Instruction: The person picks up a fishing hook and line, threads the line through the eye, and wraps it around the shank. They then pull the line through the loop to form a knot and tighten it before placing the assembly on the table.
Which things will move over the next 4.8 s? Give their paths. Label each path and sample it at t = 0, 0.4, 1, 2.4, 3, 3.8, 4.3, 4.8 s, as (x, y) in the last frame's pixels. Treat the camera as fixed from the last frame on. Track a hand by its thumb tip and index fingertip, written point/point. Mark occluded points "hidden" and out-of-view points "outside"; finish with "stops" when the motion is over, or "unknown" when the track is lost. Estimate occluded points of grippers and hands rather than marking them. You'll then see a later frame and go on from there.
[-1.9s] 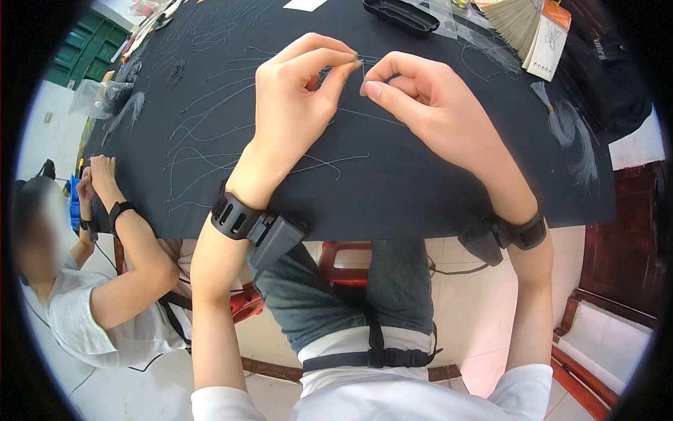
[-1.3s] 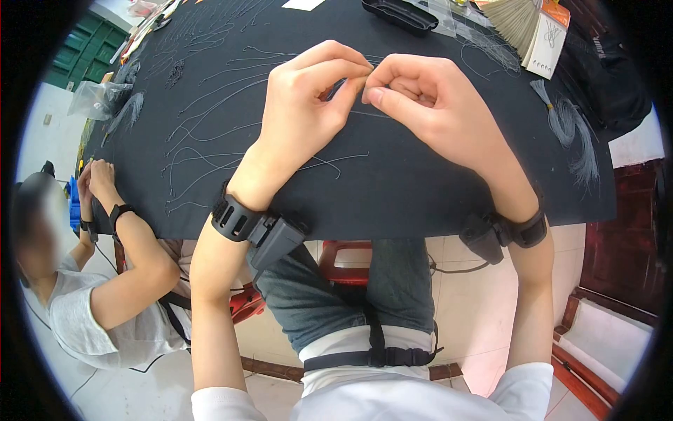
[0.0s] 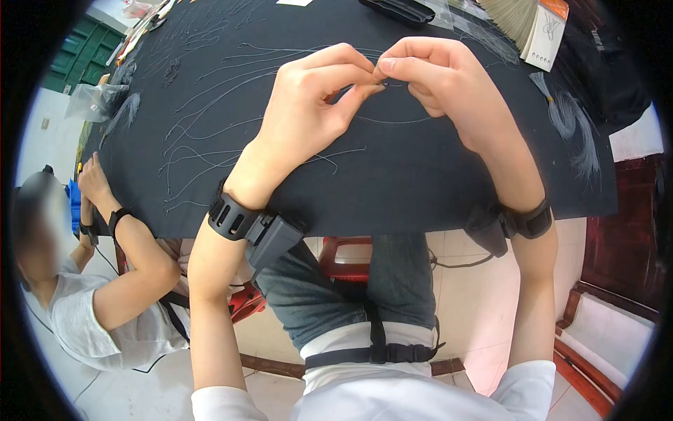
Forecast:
small metal fishing hook: (383, 83) (374, 76) (366, 59) hidden (389, 77) (389, 74) (363, 49) (358, 47)
thin gray fishing line: (394, 121) (394, 125) (357, 109) (375, 110) (395, 111) (396, 105) (378, 109) (377, 110)
left hand: (373, 85)/(377, 78) (371, 82)/(372, 78) (354, 65)/(358, 60) (358, 78)/(369, 65) (372, 83)/(378, 74) (372, 80)/(378, 69) (347, 57)/(353, 48) (344, 54)/(348, 49)
right hand: (385, 64)/(379, 73) (388, 72)/(374, 85) (367, 92)/(366, 92) (379, 81)/(374, 80) (394, 46)/(368, 60) (396, 42)/(371, 54) (383, 52)/(361, 66) (381, 55)/(362, 65)

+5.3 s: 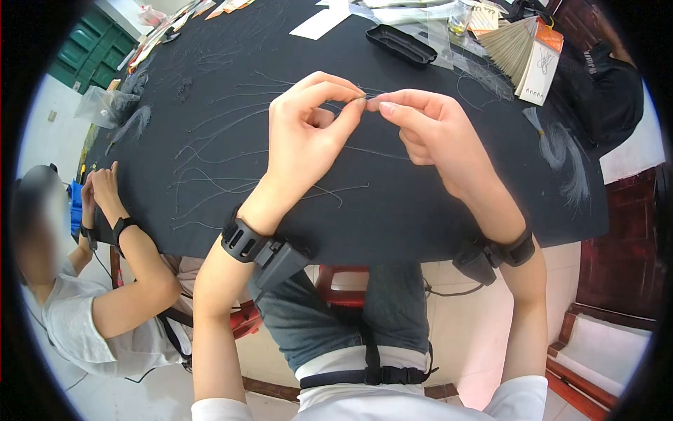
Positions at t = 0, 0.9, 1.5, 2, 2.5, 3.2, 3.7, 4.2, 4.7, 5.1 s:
small metal fishing hook: (366, 97) (366, 98) (349, 83) (373, 93) (379, 102) (361, 87) (371, 92) (377, 103) (360, 91) (356, 90)
thin gray fishing line: (381, 154) (376, 152) (359, 136) (371, 149) (378, 151) (389, 124) (392, 134) (390, 139) (396, 75) (408, 67)
left hand: (358, 102)/(360, 100) (356, 98)/(360, 97) (335, 82)/(341, 82) (362, 100)/(366, 94) (369, 111)/(376, 105) (355, 93)/(359, 87) (362, 99)/(364, 93) (369, 108)/(370, 102) (355, 94)/(357, 90) (350, 91)/(352, 90)
right hand: (386, 105)/(372, 111) (382, 104)/(375, 112) (383, 111)/(369, 115) (390, 96)/(380, 111) (389, 99)/(381, 111) (390, 100)/(380, 111) (389, 95)/(387, 90) (384, 104)/(387, 108) (443, 59)/(438, 63) (499, 43)/(486, 45)

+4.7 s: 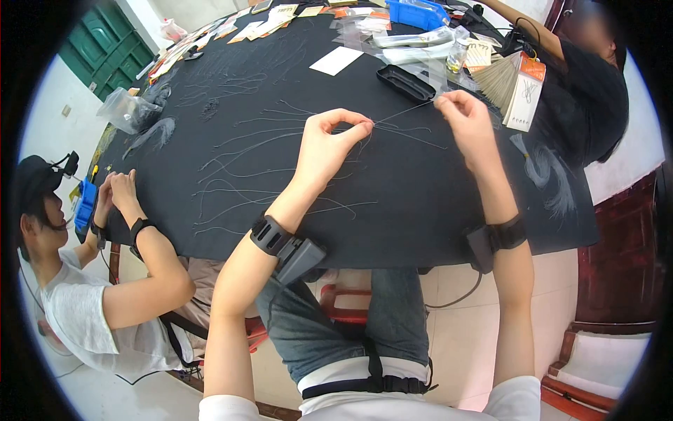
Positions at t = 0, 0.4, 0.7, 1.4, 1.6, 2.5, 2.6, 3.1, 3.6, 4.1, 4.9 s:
small metal fishing hook: (373, 124) (370, 123) (373, 126) (374, 136) (373, 134) (373, 122) (380, 126) (388, 134) (385, 128) (378, 124) (385, 135)
thin gray fishing line: (402, 112) (411, 105) (418, 112) (425, 118) (432, 118) (435, 115) (438, 117) (392, 130) (393, 127) (391, 132) (392, 136)
left hand: (370, 126)/(370, 123) (366, 123)/(367, 123) (370, 129)/(371, 128) (364, 133)/(370, 135) (362, 131)/(369, 134) (367, 127)/(369, 125) (373, 131)/(375, 126) (380, 140)/(383, 131) (376, 132)/(379, 129) (371, 128)/(371, 129) (373, 138)/(379, 126)
right hand: (438, 98)/(435, 101) (484, 82)/(474, 83) (491, 82)/(483, 82) (493, 80)/(488, 82) (512, 84)/(507, 86) (518, 83)/(518, 84) (515, 75)/(519, 74) (393, 143)/(389, 148) (410, 121)/(398, 139) (431, 115)/(414, 137) (397, 134)/(390, 135)

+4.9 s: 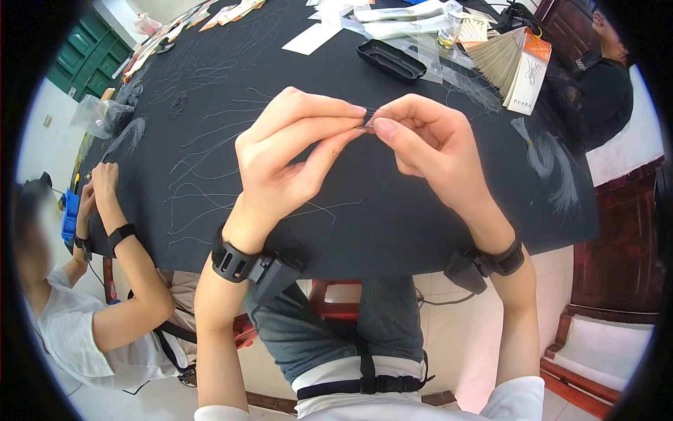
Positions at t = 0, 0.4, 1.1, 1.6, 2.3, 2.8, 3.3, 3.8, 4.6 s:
small metal fishing hook: (364, 127) (365, 129) (365, 127) (366, 128) (370, 129) (363, 121) (356, 114) (360, 116) (367, 124)
thin gray fishing line: (372, 128) (373, 131) (372, 128) (372, 129) (389, 144) (376, 129) (373, 130) (394, 118) (385, 181)
left hand: (348, 131)/(354, 117) (351, 133)/(357, 121) (351, 131)/(357, 121) (351, 132)/(357, 123) (354, 130)/(358, 124) (350, 124)/(351, 121) (342, 117)/(346, 113) (346, 118)/(347, 115) (356, 123)/(361, 130)
right hand: (379, 126)/(370, 126) (375, 132)/(371, 131) (378, 127)/(370, 130) (377, 130)/(372, 132) (383, 121)/(379, 137) (420, 101)/(399, 136) (397, 121)/(394, 158) (444, 81)/(429, 106) (380, 125)/(375, 115)

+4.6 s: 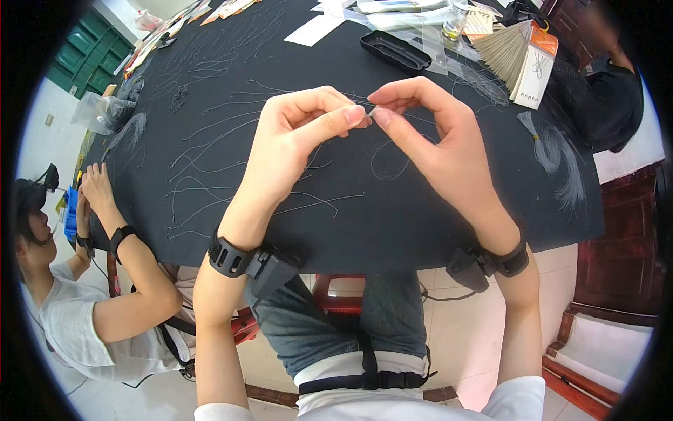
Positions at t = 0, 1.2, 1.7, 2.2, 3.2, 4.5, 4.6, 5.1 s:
thin gray fishing line: (387, 174) (380, 177) (383, 178) (378, 179) (385, 112) (400, 154) stops
left hand: (357, 114)/(362, 121) (360, 118)/(359, 108) (359, 117)/(360, 109) (357, 120)/(358, 113) (354, 114)/(354, 109) (353, 119)/(353, 115) stops
right hand: (382, 116)/(376, 105) (385, 111)/(378, 114) (384, 112)/(376, 115) (379, 118)/(376, 117) (431, 74)/(421, 103) (376, 115)/(371, 120) stops

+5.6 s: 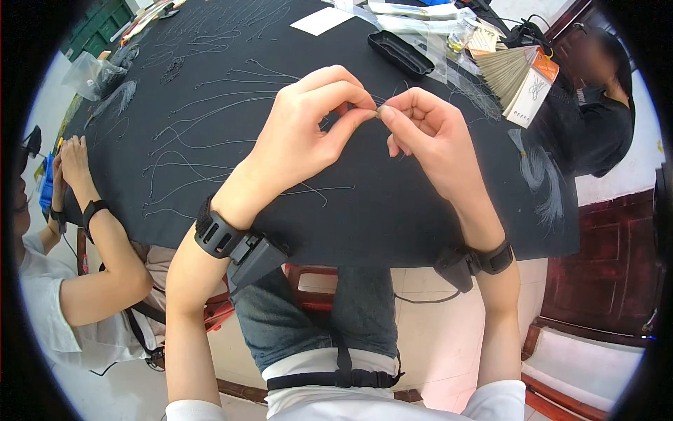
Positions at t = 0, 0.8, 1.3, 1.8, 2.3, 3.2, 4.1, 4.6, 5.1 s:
small metal fishing hook: (376, 112) (376, 102) (362, 90) (365, 88) (375, 103) (384, 109) (382, 97) (373, 89) (369, 97)
thin gray fishing line: (400, 155) (394, 108) (379, 100) (388, 95) (412, 111) (405, 143) (413, 151) (411, 151) (404, 128)
left hand: (365, 114)/(367, 106) (365, 106)/(363, 102) (355, 92)/(349, 89) (359, 95)/(358, 89) (370, 109)/(370, 101) (370, 113)/(373, 102) (364, 105)/(369, 98) (361, 93)/(364, 91) (359, 100)/(362, 102)
right hand: (385, 112)/(381, 117) (411, 92)/(398, 103) (396, 99)/(393, 126) (408, 90)/(411, 68) (386, 106)/(382, 102) (392, 106)/(387, 104) (447, 82)/(417, 78) (460, 78)/(435, 80) (472, 72)/(485, 62)

